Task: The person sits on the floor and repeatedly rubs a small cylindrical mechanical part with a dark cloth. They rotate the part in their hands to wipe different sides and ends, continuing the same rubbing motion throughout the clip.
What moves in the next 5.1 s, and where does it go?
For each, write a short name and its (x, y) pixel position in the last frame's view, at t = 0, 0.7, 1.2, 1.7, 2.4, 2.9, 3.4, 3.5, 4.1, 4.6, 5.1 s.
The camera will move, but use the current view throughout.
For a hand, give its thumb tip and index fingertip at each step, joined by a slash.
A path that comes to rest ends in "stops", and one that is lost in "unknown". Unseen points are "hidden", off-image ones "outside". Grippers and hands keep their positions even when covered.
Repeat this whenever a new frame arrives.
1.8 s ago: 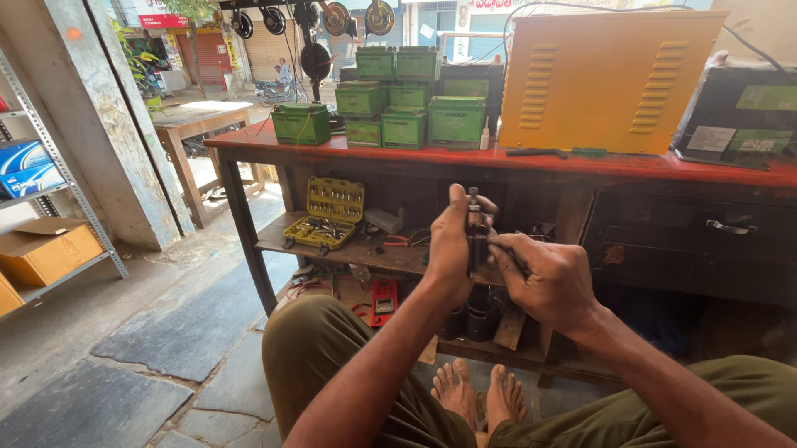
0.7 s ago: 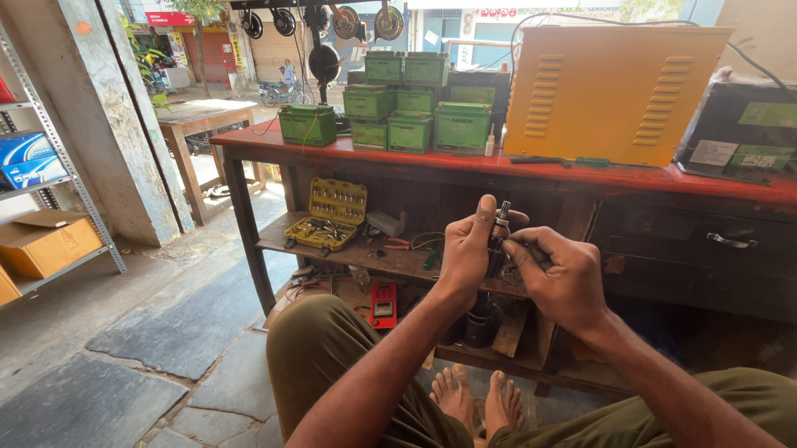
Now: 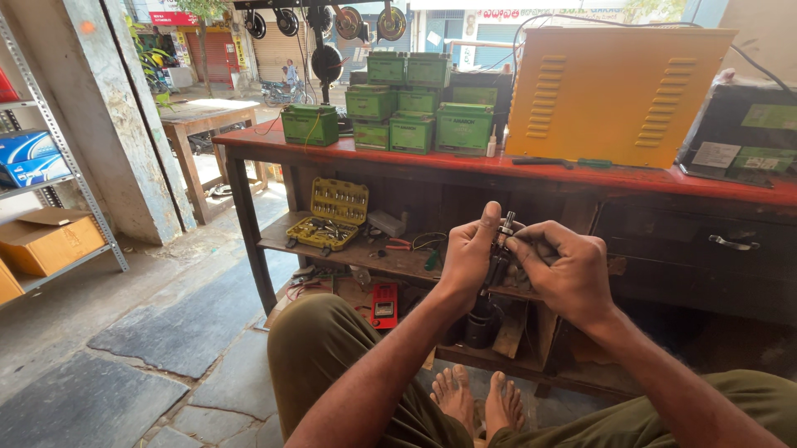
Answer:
small motor armature: (499, 249) (501, 252) (511, 244) (513, 243) (490, 231) (449, 200) (357, 193) (349, 193) (402, 183) (465, 226) (458, 226)
thin copper wire: hidden hidden hidden hidden (502, 234) (470, 244) (473, 203) (488, 190) hidden hidden (473, 252)
left hand: (493, 206)/(520, 234) (499, 241)/(530, 225) (507, 251)/(531, 213) (525, 268)/(522, 197) (488, 213)/(504, 193) (431, 179)/(440, 161) (324, 176)/(335, 174) (340, 167)/(323, 163) (421, 186)/(378, 146) (463, 203)/(470, 199) (443, 199)/(457, 201)
right hand: (513, 243)/(517, 235) (518, 237)/(518, 229) (525, 230)/(527, 222) (526, 240)/(526, 231) (513, 251)/(504, 233) (489, 265)/(478, 242) (565, 213)/(554, 208) (600, 190)/(591, 187) (616, 195)/(618, 169) (491, 258)/(497, 227) (483, 268)/(478, 247)

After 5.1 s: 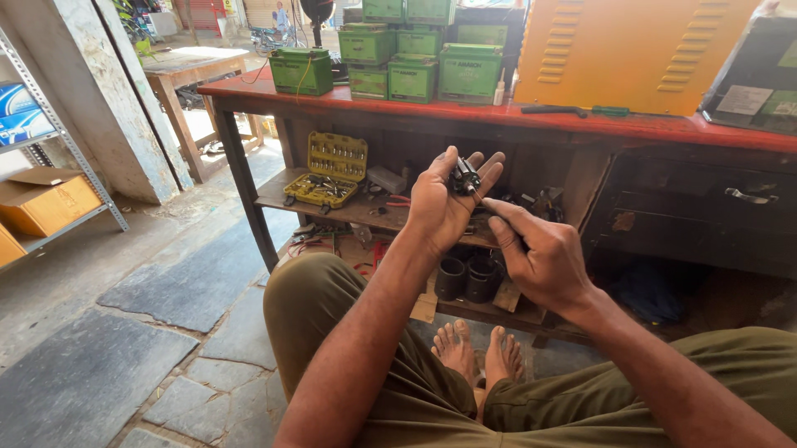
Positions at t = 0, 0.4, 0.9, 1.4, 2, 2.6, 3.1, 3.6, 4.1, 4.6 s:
small motor armature: (463, 178) (471, 179) (458, 167) (455, 165) (477, 178) (475, 175) (475, 175) (475, 174) (478, 179) (487, 183)
thin copper wire: (481, 205) (492, 200) (482, 213) (487, 212) (494, 210) (494, 210) (492, 211) (490, 213) (495, 212) (504, 205)
left hand: (447, 148)/(463, 150) (462, 151)/(471, 149) (436, 137)/(451, 128) (439, 129)/(460, 126) (467, 141)/(488, 140) (458, 137)/(485, 133) (454, 135)/(486, 127) (455, 137)/(483, 124) (456, 137)/(488, 135) (474, 142)/(508, 139)
right hand: (492, 222)/(486, 200) (507, 212)/(502, 202) (494, 230)/(489, 219) (491, 236)/(490, 222) (496, 220)/(496, 209) (504, 217)/(493, 216) (499, 219)/(492, 219) (496, 222)/(495, 216) (499, 219)/(500, 213) (505, 212)/(510, 201)

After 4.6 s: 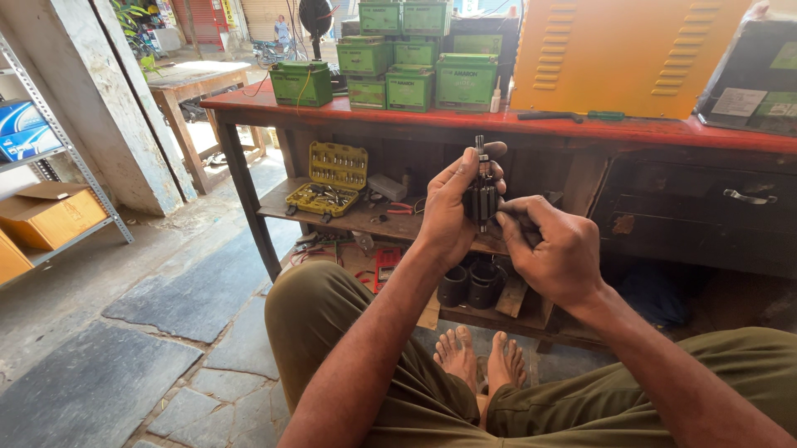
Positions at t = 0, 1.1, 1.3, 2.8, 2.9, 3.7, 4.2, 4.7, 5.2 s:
small motor armature: (482, 190) (506, 200) (506, 202) (476, 194) (471, 195) (465, 192) (475, 196) (476, 195) (495, 204)
thin copper wire: (498, 212) hidden hidden hidden hidden (478, 224) (486, 217) (489, 216) hidden
left hand: (467, 150)/(501, 147) (501, 164)/(531, 170) (506, 167)/(534, 175) (455, 158)/(489, 174) (448, 156)/(483, 170) (433, 148)/(474, 164) (451, 150)/(487, 169) (452, 149)/(489, 165) (487, 162)/(513, 186)
right hand: (500, 218)/(505, 207) (519, 200)/(528, 191) (521, 197)/(528, 189) (483, 246)/(480, 229) (482, 249)/(478, 232) (484, 232)/(484, 219) (489, 226)/(494, 215) (489, 224)/(495, 214) (510, 203)/(517, 195)

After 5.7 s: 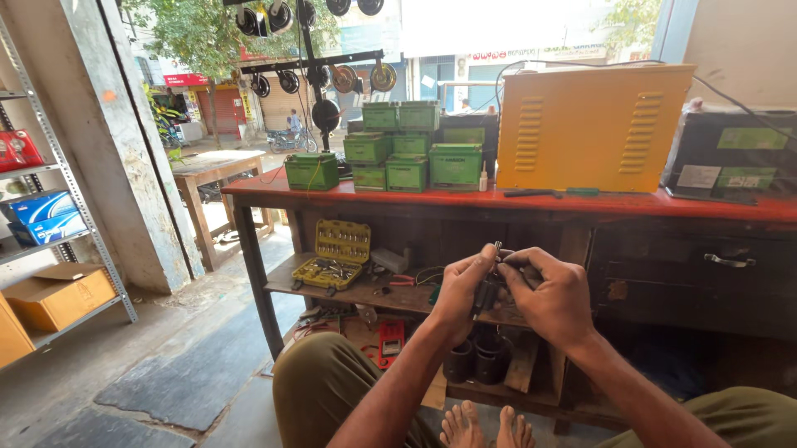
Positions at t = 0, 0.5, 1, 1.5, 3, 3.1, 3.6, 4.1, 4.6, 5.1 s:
small motor armature: (489, 283) (493, 281) (493, 282) (494, 283) (489, 282) (492, 282) (487, 281) (469, 277) (473, 283) (480, 285)
left hand: (488, 249)/(510, 261) (490, 273)/(517, 258) (491, 270)/(519, 257) (492, 270)/(518, 256) (489, 278)/(506, 251) (493, 278)/(510, 253) (480, 269)/(500, 251) (463, 266)/(487, 252) (468, 267)/(488, 252) (474, 271)/(497, 256)
right hand: (502, 265)/(507, 257) (505, 266)/(509, 262) (506, 265)/(509, 261) (506, 266)/(508, 262) (506, 278)/(504, 264) (508, 273)/(505, 263) (514, 267)/(511, 269) (526, 258)/(523, 260) (492, 314)/(500, 244) (501, 289)/(494, 265)

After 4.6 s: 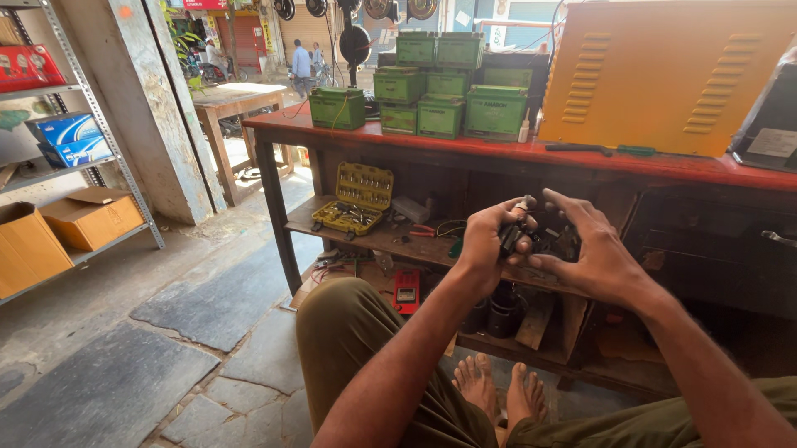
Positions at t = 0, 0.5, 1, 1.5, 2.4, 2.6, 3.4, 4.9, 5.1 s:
small motor armature: (513, 231) (521, 234) (524, 236) (528, 238) (515, 233) (511, 231) (514, 231) (521, 232) (523, 233)
thin copper wire: (547, 211) (540, 218) (542, 223) (551, 221) (532, 223) (524, 237) (524, 245) (525, 248) (533, 238)
left hand: (510, 214)/(533, 200) (517, 218)/(543, 205) (521, 220)/(543, 206) (528, 227)/(544, 211) (513, 222)/(529, 198) (507, 217)/(524, 199) (509, 201)/(525, 199) (506, 189)/(527, 206) (506, 192)/(529, 207)
right hand: (530, 266)/(549, 192) (546, 240)/(541, 213) (551, 235)/(550, 226) (561, 223)/(566, 218) (549, 236)/(542, 223) (541, 250)/(531, 239) (530, 255)/(523, 244) (529, 256)/(528, 244) (535, 246)/(537, 234)

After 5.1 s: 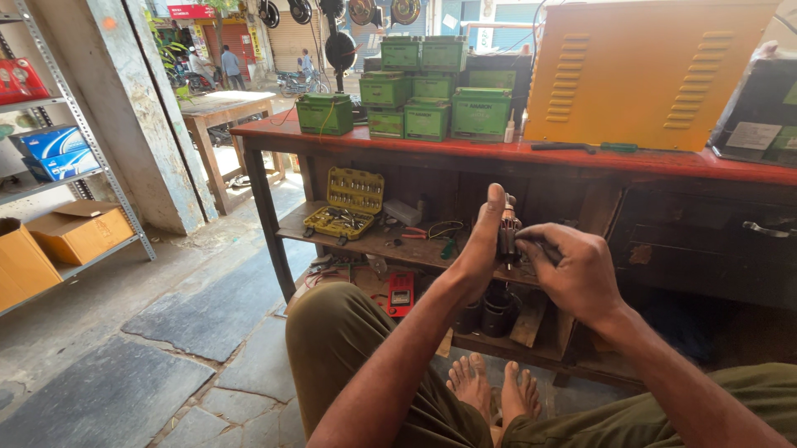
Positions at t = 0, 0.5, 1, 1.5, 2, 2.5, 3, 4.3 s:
small motor armature: (508, 233) (514, 233) (520, 235) (522, 235) (525, 238) (500, 225) (494, 225) (490, 228)
thin copper wire: (517, 238) (524, 228) (529, 224) (535, 223) (539, 217) (516, 222) (508, 236) (498, 255)
left hand: (489, 193)/(513, 207) (494, 196)/(520, 204) (502, 200)/(527, 207) (501, 199)/(532, 208) (505, 201)/(541, 210) (488, 193)/(505, 185) (485, 193)/(506, 190) (489, 197)/(490, 194)
right hand: (519, 246)/(521, 233) (529, 233)/(531, 226) (535, 224)/(542, 220) (544, 218)/(547, 215) (544, 218)/(547, 217) (523, 229)/(519, 218) (513, 246)/(511, 232) (504, 270)/(503, 253)

